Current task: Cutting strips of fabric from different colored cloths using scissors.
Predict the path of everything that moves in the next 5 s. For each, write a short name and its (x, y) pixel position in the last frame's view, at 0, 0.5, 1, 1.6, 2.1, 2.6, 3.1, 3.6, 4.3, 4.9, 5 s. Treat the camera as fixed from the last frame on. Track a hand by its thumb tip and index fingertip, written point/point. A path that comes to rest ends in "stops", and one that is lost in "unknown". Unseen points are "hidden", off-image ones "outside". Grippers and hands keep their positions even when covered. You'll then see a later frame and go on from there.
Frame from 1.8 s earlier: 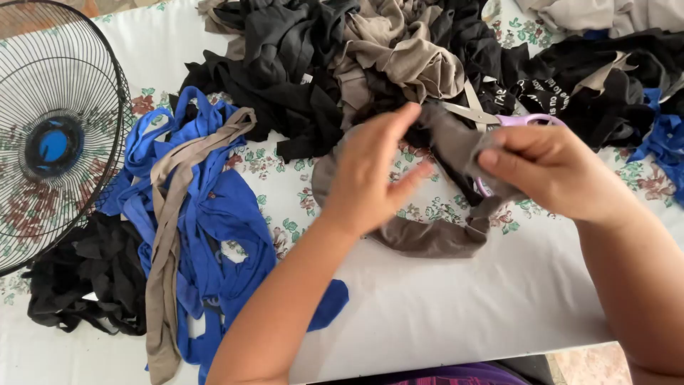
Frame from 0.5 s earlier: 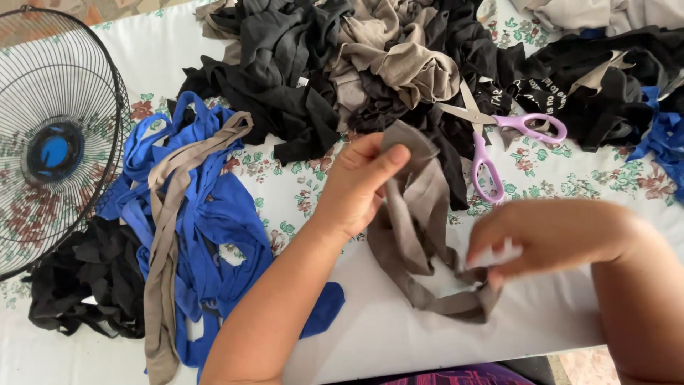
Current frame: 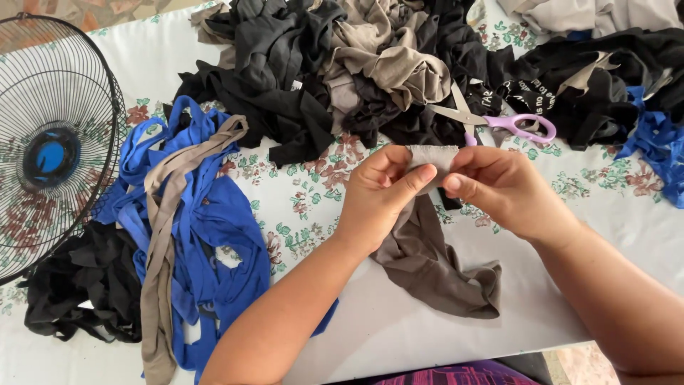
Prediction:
gray-brown fabric strip: (425, 244) (426, 249) (429, 248) (417, 239) (412, 232) (425, 244) (428, 250) (386, 228) stops
purple-handled scissors: (479, 122) (479, 122) (479, 122) (481, 129) (531, 105) (478, 93) (498, 103) (415, 176) (415, 176) (423, 173) (425, 172)
left hand: (425, 172)/(425, 163) (435, 182)/(429, 173) (449, 199)/(439, 189) (394, 149)/(398, 145) (370, 129)/(388, 134) (440, 186)/(435, 168) (444, 185)/(445, 170) (335, 107)/(347, 111) (347, 107)/(358, 107) (367, 115)/(373, 126) (364, 113)/(371, 125)
right hand: (453, 180)/(448, 179) (464, 164)/(459, 144) (471, 168)/(477, 157) (502, 153)/(521, 128) (562, 109)/(524, 119) (488, 155)/(472, 130) (459, 164)/(473, 141) (430, 213)/(416, 205) (418, 212)/(427, 228) (427, 210)/(436, 221) (428, 211)/(439, 222)

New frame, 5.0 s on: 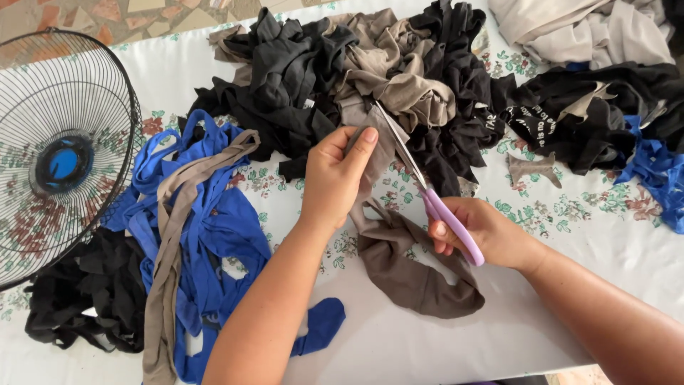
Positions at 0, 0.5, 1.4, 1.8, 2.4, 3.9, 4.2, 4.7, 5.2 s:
gray-brown fabric strip: (389, 242) (388, 242) (385, 244) (382, 244) (392, 251) (402, 253) (403, 253) (403, 258) (410, 263)
purple-handled scissors: (427, 191) (437, 192) (445, 198) (446, 201) (471, 164) (513, 122) (511, 127) (512, 133) (501, 138)
left hand: (371, 133)/(377, 145) (370, 138)/(375, 148) (387, 173)/(387, 175) (396, 185)/(395, 190) (425, 179)/(426, 174) (424, 179)/(432, 171) (427, 183)/(435, 174) (434, 193)/(430, 169) (443, 202)/(445, 177)
right hand: (429, 229)/(439, 240) (442, 229)/(450, 235) (452, 237)/(483, 235) (453, 236)/(486, 237) (486, 209)/(476, 194) (465, 191)/(469, 167) (459, 189)/(468, 171) (466, 193)/(473, 175) (455, 200)/(463, 183)

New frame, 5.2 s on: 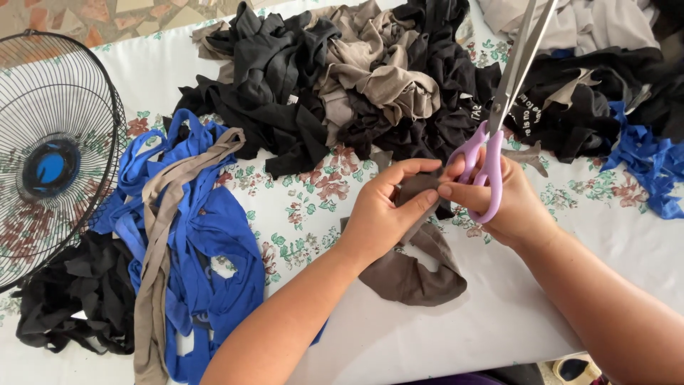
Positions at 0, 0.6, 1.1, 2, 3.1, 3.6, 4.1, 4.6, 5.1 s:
gray-brown fabric strip: (404, 255) (400, 247) (401, 250) (404, 254) (403, 251) (408, 253) (403, 252) (388, 242) (386, 242)
purple-handled scissors: (493, 126) (509, 119) (506, 122) (485, 133) (520, 126) (504, 124) (480, 131) (426, 165) (427, 169)
left hand: (436, 193)/(437, 167) (429, 189)/(429, 184) (434, 198)/(436, 189) (441, 203)/(445, 192) (427, 186)/(433, 175) (447, 205)/(441, 174) (422, 182)/(427, 172) (389, 156)/(391, 149) (386, 157)/(387, 151)
right hand: (449, 190)/(457, 173) (465, 189)/(464, 159) (461, 194)/(465, 169) (445, 196)/(458, 178) (461, 180)/(472, 166) (453, 182)/(461, 171) (444, 183)/(455, 172) (433, 218)/(450, 177) (428, 212)/(452, 189)

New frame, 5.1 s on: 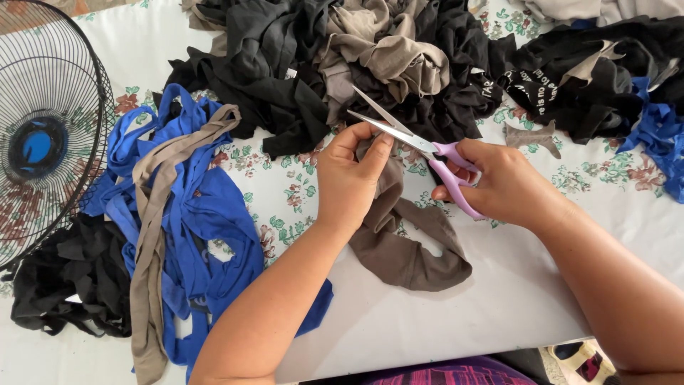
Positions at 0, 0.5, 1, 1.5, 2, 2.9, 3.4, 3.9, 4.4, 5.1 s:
gray-brown fabric strip: (389, 227) (397, 218) (399, 227) (395, 217) (404, 235) (415, 243) (416, 242) (417, 243) (405, 235) (414, 240)
purple-handled scissors: (432, 150) (475, 118) (495, 105) (465, 121) (512, 105) (513, 117) (530, 108) (531, 115) (539, 106) (550, 101)
left hand: (389, 137)/(390, 131) (409, 146)/(418, 124) (424, 162)/(428, 133) (389, 128)/(375, 112) (426, 164)/(414, 145) (437, 175)/(418, 138) (442, 179)/(425, 142) (440, 180)/(428, 146) (428, 164)/(445, 169) (444, 180)/(439, 171)
right hand: (432, 196)/(458, 171) (444, 172)/(454, 170) (451, 170)/(457, 151) (438, 174)/(446, 155) (463, 169)/(462, 150) (451, 178)/(462, 159) (455, 165)/(472, 153) (451, 170)/(471, 159) (463, 168)/(478, 150) (471, 162)/(488, 142)

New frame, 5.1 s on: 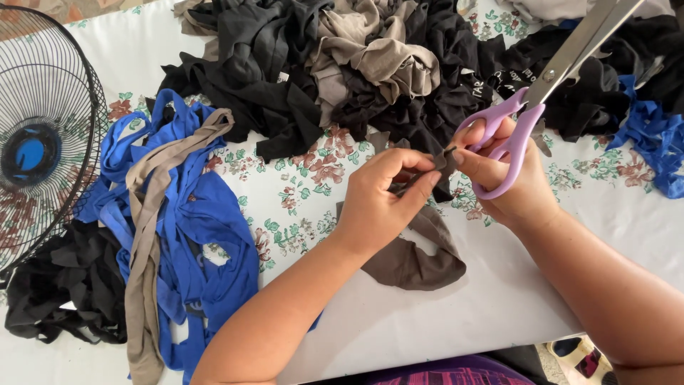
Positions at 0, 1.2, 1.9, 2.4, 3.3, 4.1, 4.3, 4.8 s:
gray-brown fabric strip: (406, 240) (405, 240) (402, 236) (386, 221) (389, 222) (390, 218) (393, 223) (390, 226)
purple-handled scissors: (533, 98) (528, 103) (494, 121) (411, 142) (414, 148) (487, 96) stops
left hand: (433, 179)/(428, 170) (431, 174)/(430, 169) (421, 164)/(413, 154) (368, 131)/(370, 123) (374, 138)/(377, 136) (348, 120)/(348, 114) (375, 134)/(380, 128) (378, 139)/(385, 127)
right hand: (460, 161)/(476, 140) (453, 165)/(470, 143) (437, 175)/(445, 163) (412, 187)/(434, 153) (419, 183)/(442, 166) (447, 147)/(434, 136) (416, 152)/(415, 145) (429, 178)/(422, 170)

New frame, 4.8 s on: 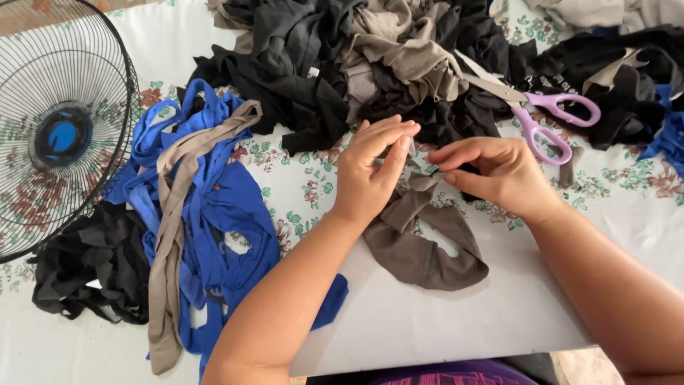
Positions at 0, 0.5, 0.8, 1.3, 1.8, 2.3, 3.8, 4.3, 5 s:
left hand: (404, 137)/(412, 125) (408, 155)/(421, 140) (418, 153)/(418, 132) (426, 161)/(434, 152) (423, 160)/(430, 158) (425, 152)/(430, 146) (428, 155)/(432, 148) (425, 150)/(427, 150) (451, 162)/(450, 130)
right hand: (451, 178)/(445, 170) (447, 162)/(445, 151) (436, 167)/(431, 161) (439, 151)/(443, 148) (443, 149)/(439, 151) (435, 151)/(427, 145) (446, 156)/(446, 151) (468, 138)/(473, 136) (448, 155)/(452, 150)

